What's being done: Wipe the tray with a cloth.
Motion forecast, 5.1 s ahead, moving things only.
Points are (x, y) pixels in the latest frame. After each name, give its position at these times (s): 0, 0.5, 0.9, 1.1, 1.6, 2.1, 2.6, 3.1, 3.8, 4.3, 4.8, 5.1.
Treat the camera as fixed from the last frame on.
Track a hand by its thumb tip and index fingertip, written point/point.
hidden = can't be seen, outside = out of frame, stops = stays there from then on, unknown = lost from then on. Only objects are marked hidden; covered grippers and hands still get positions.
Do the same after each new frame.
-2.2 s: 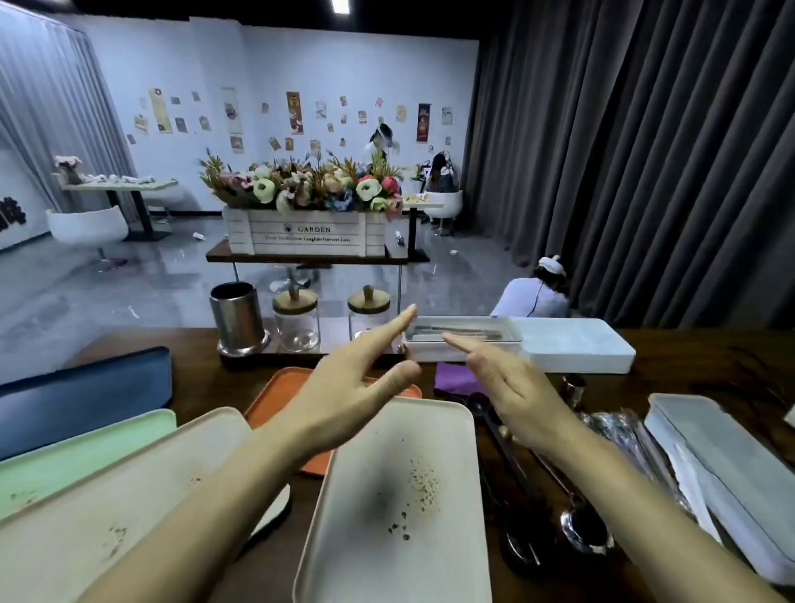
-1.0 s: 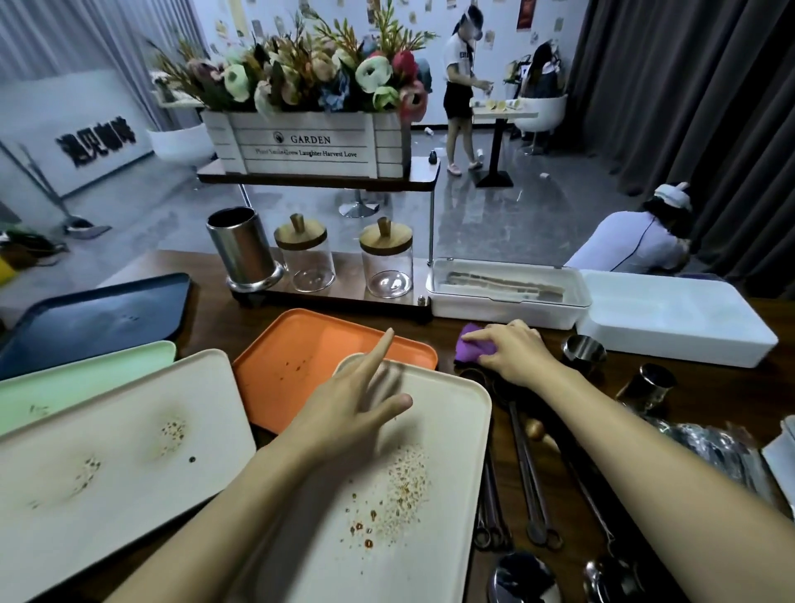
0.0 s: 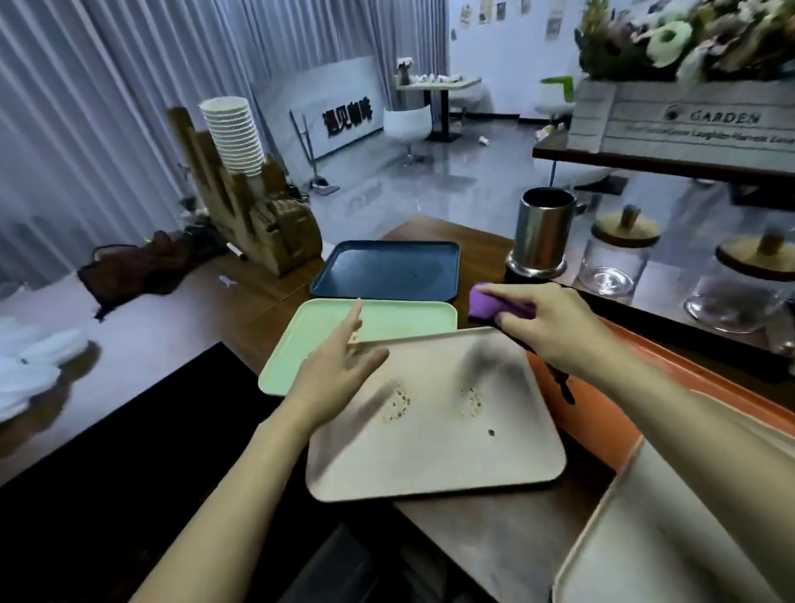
purple cloth: (494, 306) (381, 254) (347, 261) (348, 271) (359, 272) (346, 259) (353, 252) (347, 260) (337, 273) (349, 273) (351, 280) (390, 254)
dark blue tray: (389, 270) (389, 270) (389, 270) (396, 274) (413, 278) (415, 278) (416, 278) (416, 277) (412, 276) (413, 279) (413, 277) (418, 283)
left hand: (388, 347)/(360, 296) (341, 276)/(329, 242) (334, 281)/(319, 257) (339, 285)/(324, 259) (352, 290)/(344, 260) (354, 294)/(343, 259) (353, 293)/(343, 258) (353, 292)/(345, 261) (348, 293)/(343, 257) stops
right hand: (502, 318)/(479, 285) (390, 265)/(382, 247) (357, 274)/(353, 265) (359, 286)/(355, 273) (373, 286)/(369, 280) (357, 274)/(351, 265) (369, 263)/(361, 255) (359, 275)/(351, 265) (355, 285)/(337, 279) (374, 286)/(350, 279) (377, 296)/(350, 287) (414, 270)/(397, 257)

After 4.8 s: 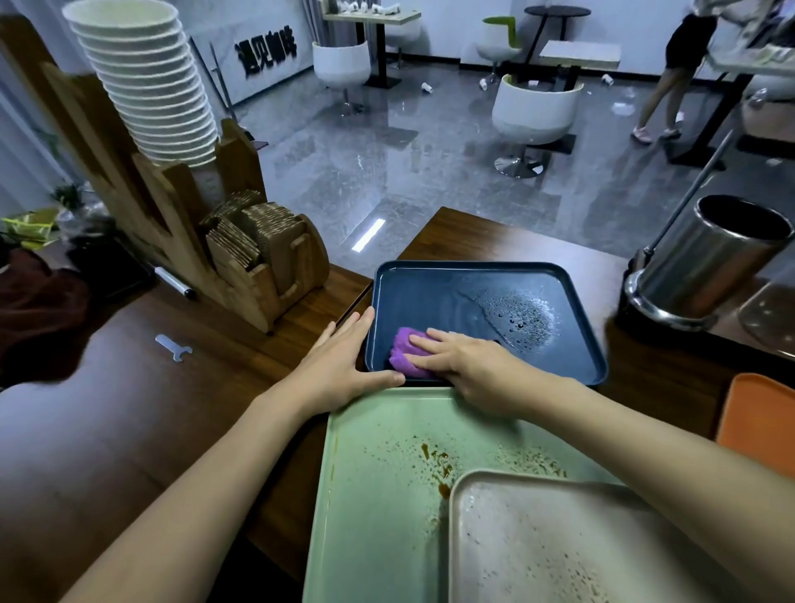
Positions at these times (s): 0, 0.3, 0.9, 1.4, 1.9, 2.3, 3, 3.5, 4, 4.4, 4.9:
purple cloth: (410, 352) (450, 292) (441, 315) (499, 276) (459, 341) (451, 275) (471, 297) (532, 301) (461, 347) (554, 335) (538, 273)
left hand: (405, 375)/(374, 302) (405, 378)/(376, 303) (434, 360)/(403, 287) stops
right hand: (444, 365)/(397, 351) (481, 310)/(447, 287) (458, 325)/(435, 307) (513, 291)/(494, 274) (484, 355)/(450, 334) (473, 289)/(450, 273) (509, 314)/(470, 291) (560, 325)/(533, 301) (503, 361)/(454, 340) (586, 368)/(569, 341) (549, 306)/(544, 287)

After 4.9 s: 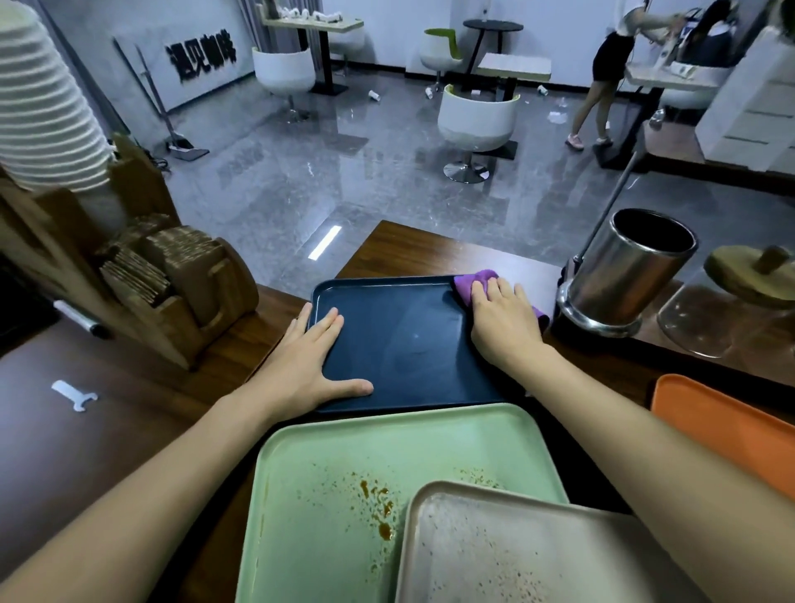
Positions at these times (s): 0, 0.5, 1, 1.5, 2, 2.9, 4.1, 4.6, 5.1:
purple cloth: (477, 287) (361, 315) (458, 314) (326, 380) (407, 366) (558, 573) outside outside (467, 528)
dark blue tray: (410, 343) (419, 341) (416, 342) (420, 344) (418, 343) (443, 377) stops
beige tray: (528, 550) (528, 550) (528, 550) (528, 550) (528, 550) (528, 550) (580, 529) (577, 517) (580, 513)
left hand: (375, 385)/(341, 311) (373, 382)/(339, 309) (352, 384)/(322, 315) (336, 413)/(311, 330) (337, 410)/(310, 330) outside outside outside/(430, 596) outside
right hand: (489, 319)/(484, 300) (387, 335)/(362, 302) (482, 336)/(455, 306) (354, 387)/(314, 372) (434, 382)/(396, 363) (606, 585)/(545, 545) outside outside (483, 557)/(462, 514)

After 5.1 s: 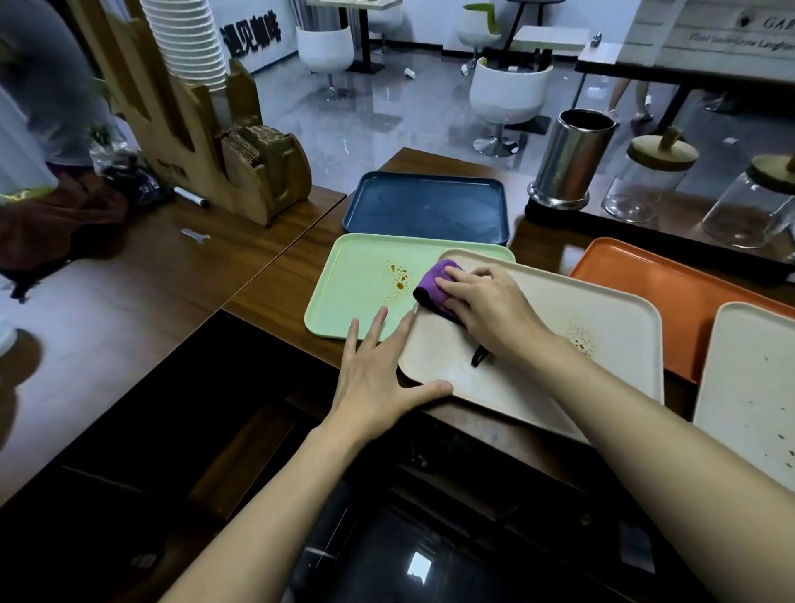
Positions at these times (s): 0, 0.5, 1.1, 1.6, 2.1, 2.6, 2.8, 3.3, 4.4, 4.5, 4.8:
purple cloth: (439, 287) (431, 319) (437, 326) (437, 351) (423, 380) (520, 298) (522, 300) (450, 282) (440, 271) (448, 269) (482, 273)
beige tray: (537, 348) (540, 345) (554, 337) (553, 352) (540, 360) (529, 353) (531, 354) (544, 356) (555, 355) (558, 357) (570, 376)
left hand: (453, 379)/(413, 301) (453, 381)/(414, 310) (449, 381)/(414, 315) (452, 388)/(421, 301) (455, 414)/(425, 334) (457, 408)/(427, 323) (458, 401)/(434, 315) (462, 403)/(429, 313) (454, 391)/(424, 314) (455, 391)/(427, 316) (454, 386)/(433, 320)
right hand: (447, 300)/(437, 283) (437, 331)/(423, 320) (449, 342)/(433, 327) (454, 366)/(432, 347) (439, 401)/(418, 378) (533, 315)/(527, 292) (530, 319)/(523, 296) (457, 297)/(450, 277) (448, 288)/(444, 270) (457, 285)/(453, 269) (491, 287)/(487, 269)

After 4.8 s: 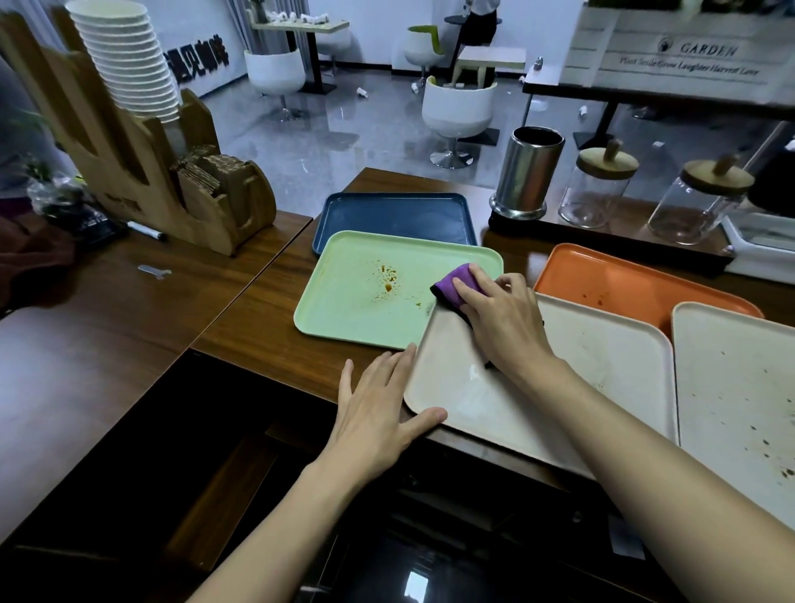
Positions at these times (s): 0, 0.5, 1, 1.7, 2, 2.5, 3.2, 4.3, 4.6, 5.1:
purple cloth: (456, 287) (479, 293) (481, 290) (438, 384) (507, 407) (511, 432) (510, 409) (513, 345) (441, 325) (552, 324)
beige tray: (547, 377) (537, 374) (535, 364) (541, 368) (542, 367) (516, 384) (509, 380) (503, 370) stops
left hand: (441, 404)/(413, 339) (440, 404)/(420, 343) (442, 402)/(407, 336) (444, 414)/(427, 349) (444, 410)/(426, 352) (487, 425)/(462, 363) (483, 425)/(457, 363) (461, 417)/(419, 341) stops
right hand: (466, 300)/(460, 284) (488, 307)/(482, 287) (489, 303)/(485, 287) (447, 407)/(424, 391) (524, 429)/(493, 409) (526, 460)/(485, 433) (521, 430)/(493, 398) (522, 373)/(507, 331) (460, 344)/(436, 310) (569, 336)/(551, 310)

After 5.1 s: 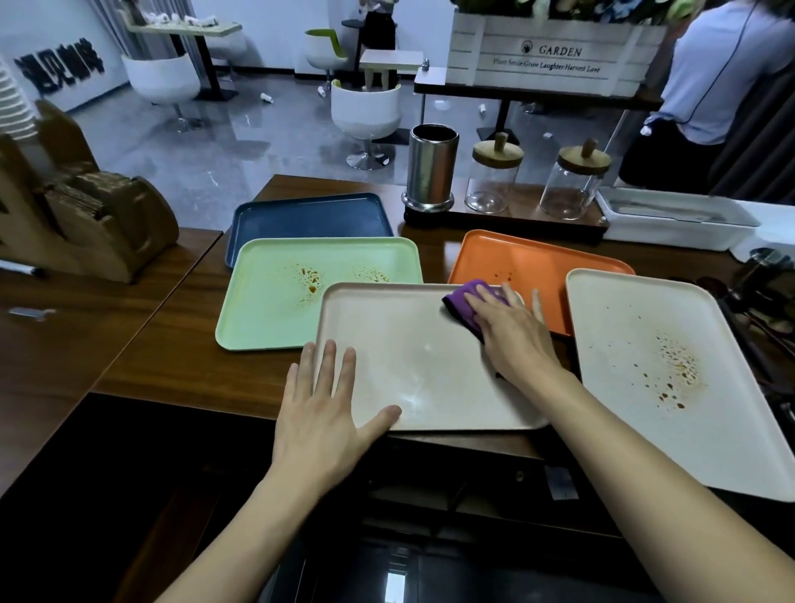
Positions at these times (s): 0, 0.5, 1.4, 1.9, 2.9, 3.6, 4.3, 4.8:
purple cloth: (470, 305) (497, 377) (338, 304) (344, 299) (467, 401) (374, 385) (419, 392) (406, 375)
beige tray: (426, 356) (432, 359) (444, 359) (439, 359) (445, 361) (454, 361) (480, 360) (466, 342)
light green tray: (313, 285) (313, 285) (313, 285) (313, 285) (313, 285) (313, 285) (330, 285) (281, 281)
left hand: (394, 404)/(345, 340) (398, 406)/(349, 340) (396, 405)/(348, 339) (396, 402)/(349, 338) (388, 415)/(335, 329) (385, 417)/(335, 333) (288, 338)/(256, 309) (253, 337)/(206, 315)
right hand: (485, 313)/(467, 292) (508, 397)/(500, 366) (347, 315)/(332, 289) (361, 313)/(341, 292) (487, 435)/(460, 394) (391, 409)/(367, 381) (444, 413)/(413, 394) (429, 390)/(403, 374)

